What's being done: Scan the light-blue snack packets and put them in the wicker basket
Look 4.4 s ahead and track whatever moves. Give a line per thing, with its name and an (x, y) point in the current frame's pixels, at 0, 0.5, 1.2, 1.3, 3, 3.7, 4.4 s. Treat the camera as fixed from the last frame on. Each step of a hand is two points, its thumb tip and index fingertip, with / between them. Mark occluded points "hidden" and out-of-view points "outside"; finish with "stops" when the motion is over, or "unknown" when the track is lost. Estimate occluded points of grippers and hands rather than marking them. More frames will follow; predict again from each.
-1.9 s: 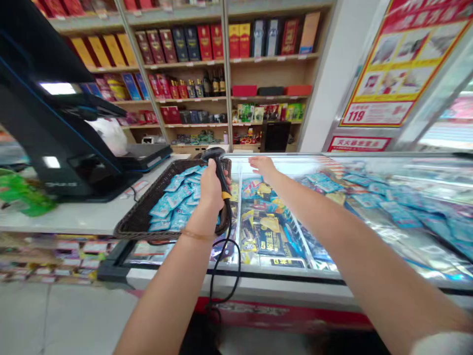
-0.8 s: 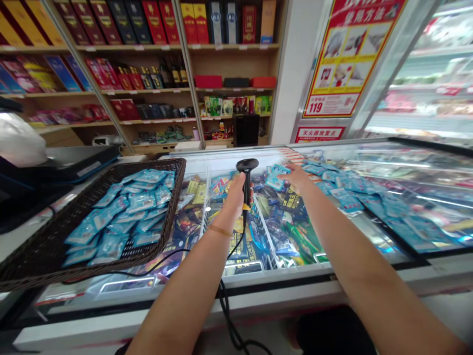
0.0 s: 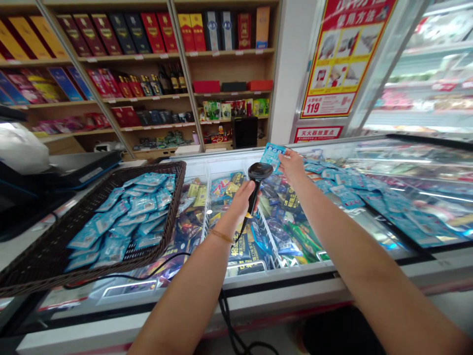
black corded barcode scanner: (256, 182) (259, 182) (164, 167) (149, 173) (247, 196) stops
light-blue snack packet: (273, 157) (274, 156) (151, 160) (122, 163) hidden hidden hidden
light-blue snack packet: hidden hidden hidden hidden (266, 170) (260, 164) (258, 163)
left hand: (257, 179)/(258, 185) (259, 181)/(261, 187) (155, 156)/(171, 167) (134, 161)/(153, 169) (245, 196)/(249, 203) (248, 198)/(252, 204) (249, 198)/(251, 203)
right hand: (277, 155)/(282, 154) (278, 154)/(281, 154) (201, 156)/(205, 153) (187, 157)/(190, 153) (263, 172)/(269, 164) (265, 162)/(266, 164) (262, 161)/(265, 166)

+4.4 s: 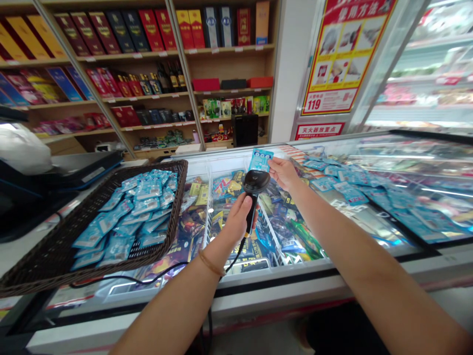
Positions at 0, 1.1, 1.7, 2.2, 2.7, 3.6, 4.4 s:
black corded barcode scanner: (253, 193) (112, 198) (170, 190) (246, 189) (248, 191) (251, 194) (257, 194)
light-blue snack packet: (260, 161) (164, 171) hidden hidden hidden hidden hidden
light-blue snack packet: hidden hidden hidden hidden hidden (271, 180) (280, 162)
left hand: (253, 195)/(254, 201) (94, 179)/(115, 192) (162, 173)/(175, 187) (251, 186)/(251, 193) (252, 191)/(252, 194) (254, 192)/(253, 196) (260, 195)/(259, 196)
right hand: (265, 159)/(267, 164) (167, 169)/(171, 164) (221, 169)/(219, 166) (294, 180)/(302, 176) (294, 180)/(305, 176) (274, 179)/(274, 174) (281, 166)/(281, 164)

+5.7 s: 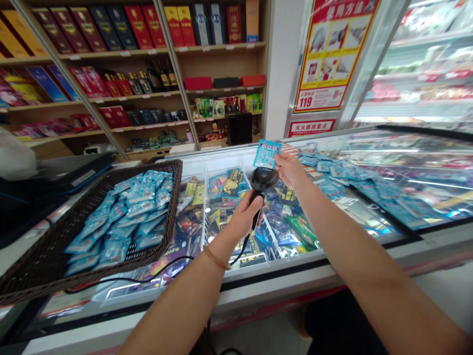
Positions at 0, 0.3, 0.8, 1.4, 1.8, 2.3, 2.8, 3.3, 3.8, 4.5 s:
black corded barcode scanner: (261, 190) (261, 191) (207, 178) (97, 207) (155, 192) (240, 179) (241, 190) (240, 191) (250, 190) (269, 190)
light-blue snack packet: (267, 154) (267, 154) (243, 161) (151, 174) stops
light-blue snack packet: hidden hidden hidden hidden hidden hidden (269, 189) (257, 185) (274, 172) (275, 160)
left hand: (265, 197)/(262, 198) (265, 197)/(262, 198) (205, 169)/(211, 182) (82, 199)/(105, 206) (147, 181)/(163, 193) (238, 171)/(243, 182) (238, 180)/(244, 190) (238, 182)/(243, 193) (250, 183)/(253, 190) (273, 194)/(270, 197)
right hand: (270, 153)/(274, 158) (270, 153)/(272, 157) (246, 162)/(244, 160) (162, 167)/(160, 165) (199, 167)/(198, 165) (278, 172)/(278, 170) (266, 193)/(265, 186) (255, 193)/(264, 184) (272, 169)/(277, 171) (277, 159)/(278, 162)

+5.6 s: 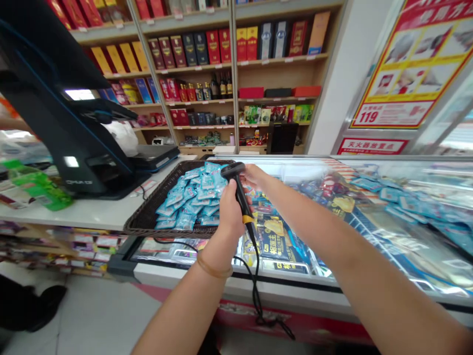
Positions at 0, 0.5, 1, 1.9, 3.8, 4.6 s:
black corded barcode scanner: (238, 185) (259, 184) (293, 196) (295, 199) (287, 187) (209, 182)
left hand: (234, 177)/(241, 187) (257, 176)/(262, 187) (297, 192)/(292, 202) (299, 195)/(294, 203) (293, 183)/(287, 193) (207, 169)/(213, 181)
right hand: (229, 172)/(237, 173) (269, 177)/(269, 178) (350, 185)/(360, 179) (302, 194)/(312, 184) unknown

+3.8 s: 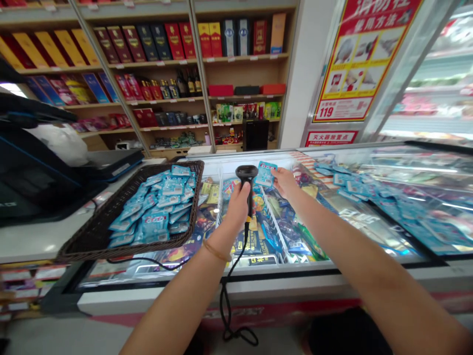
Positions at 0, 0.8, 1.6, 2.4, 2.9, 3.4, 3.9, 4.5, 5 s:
black corded barcode scanner: (248, 184) (162, 188) (254, 184) (261, 187) (259, 189) stops
light-blue snack packet: hidden hidden hidden (320, 172) (312, 183) (299, 191) (273, 179) (298, 178) (283, 181)
left hand: (251, 180)/(250, 190) (156, 174)/(168, 187) (256, 177)/(255, 186) (264, 188)/(263, 196) (263, 187)/(261, 196) stops

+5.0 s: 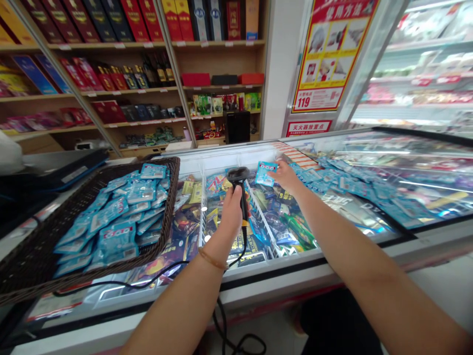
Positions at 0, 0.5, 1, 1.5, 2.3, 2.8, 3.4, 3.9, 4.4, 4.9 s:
black corded barcode scanner: (239, 187) (253, 185) (255, 187) (252, 184) (143, 189) (203, 180) (239, 187) (239, 187) (242, 187) (244, 188)
light-blue snack packet: (266, 174) (262, 155) (256, 152) (256, 153) hidden hidden hidden hidden hidden hidden
light-blue snack packet: hidden hidden hidden hidden hidden hidden hidden (272, 185) (269, 173) (265, 171)
left hand: (241, 182)/(243, 192) (256, 187)/(255, 192) (258, 189)/(257, 196) (257, 186)/(254, 193) (132, 179)/(154, 189) (201, 171)/(208, 184) (241, 182)/(239, 191) (241, 184)/(241, 193) (245, 184)/(245, 193) (248, 186)/(247, 194)
right hand: (266, 172)/(270, 167) (263, 152)/(266, 153) (259, 149)/(260, 151) (257, 152)/(259, 155) (140, 166)/(150, 168) (222, 159)/(221, 160) (279, 181)/(288, 177) (271, 193)/(269, 182) (270, 167)/(269, 168) (267, 172)/(268, 169)

